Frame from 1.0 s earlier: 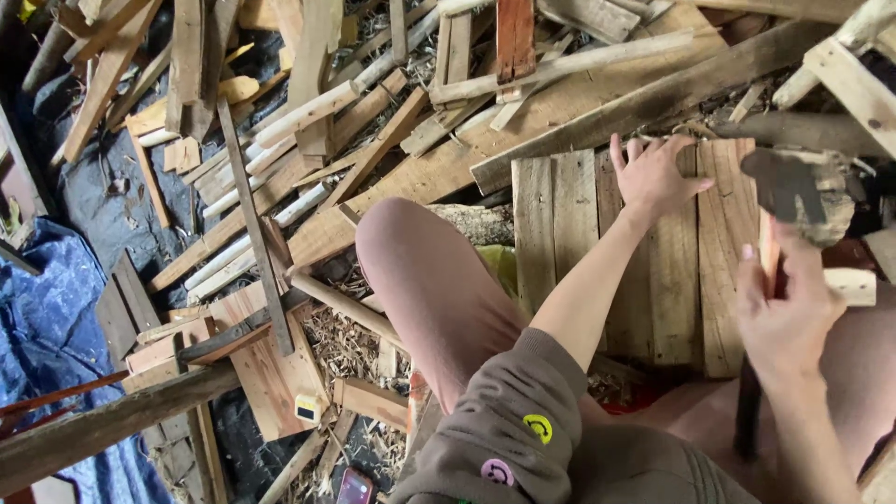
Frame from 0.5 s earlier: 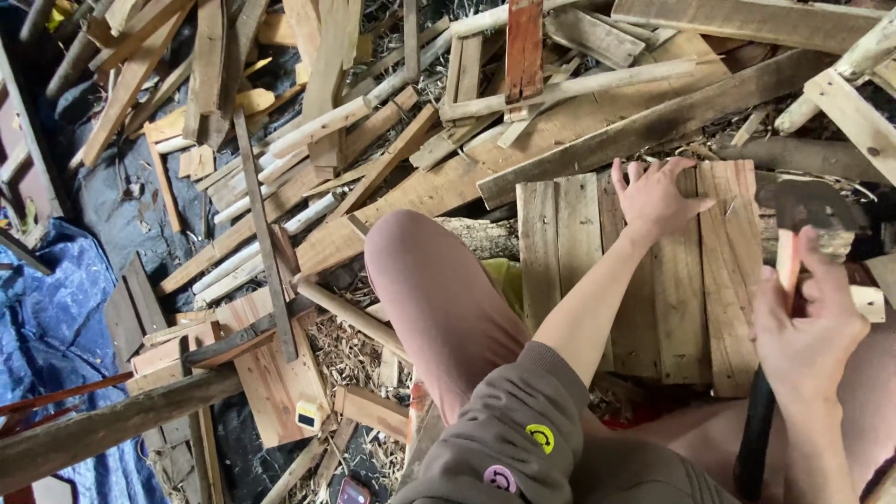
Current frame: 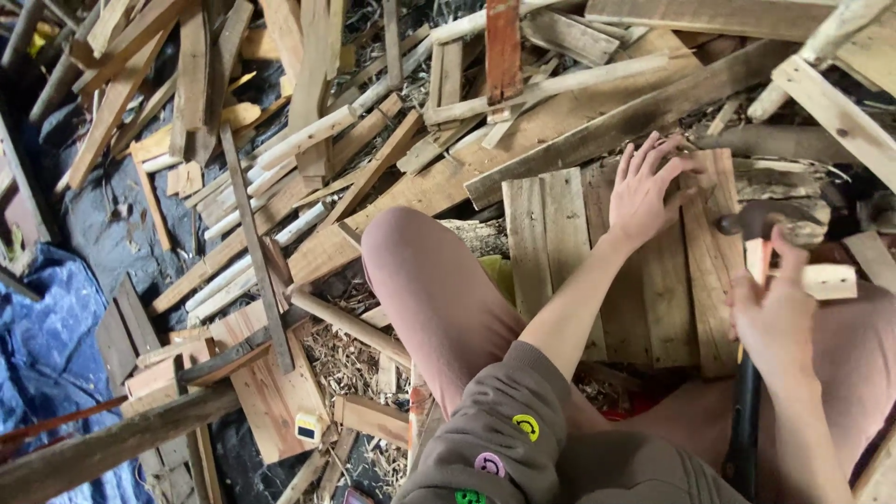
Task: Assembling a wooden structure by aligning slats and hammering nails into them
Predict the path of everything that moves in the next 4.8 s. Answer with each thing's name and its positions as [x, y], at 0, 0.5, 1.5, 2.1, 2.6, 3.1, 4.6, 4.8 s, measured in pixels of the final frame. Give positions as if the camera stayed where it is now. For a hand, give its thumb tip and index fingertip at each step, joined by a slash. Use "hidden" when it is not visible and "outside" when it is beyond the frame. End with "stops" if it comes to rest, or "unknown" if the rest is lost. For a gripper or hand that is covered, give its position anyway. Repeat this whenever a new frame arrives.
claw hammer with black grip: [753, 301] [746, 306] [772, 319] [744, 268] [753, 274] [735, 276] hidden hidden
left hand: [693, 190]/[691, 164] [714, 211]/[706, 197] [709, 200]/[695, 203] [704, 207]/[686, 208] [704, 208]/[688, 210] [696, 209]/[683, 207] [650, 188]/[641, 189] [594, 178]/[588, 176]
right hand: [744, 279]/[778, 235] [733, 276]/[746, 282] [767, 274]/[767, 282] [730, 248]/[745, 212] [737, 255]/[755, 231] [722, 259]/[737, 227] unknown

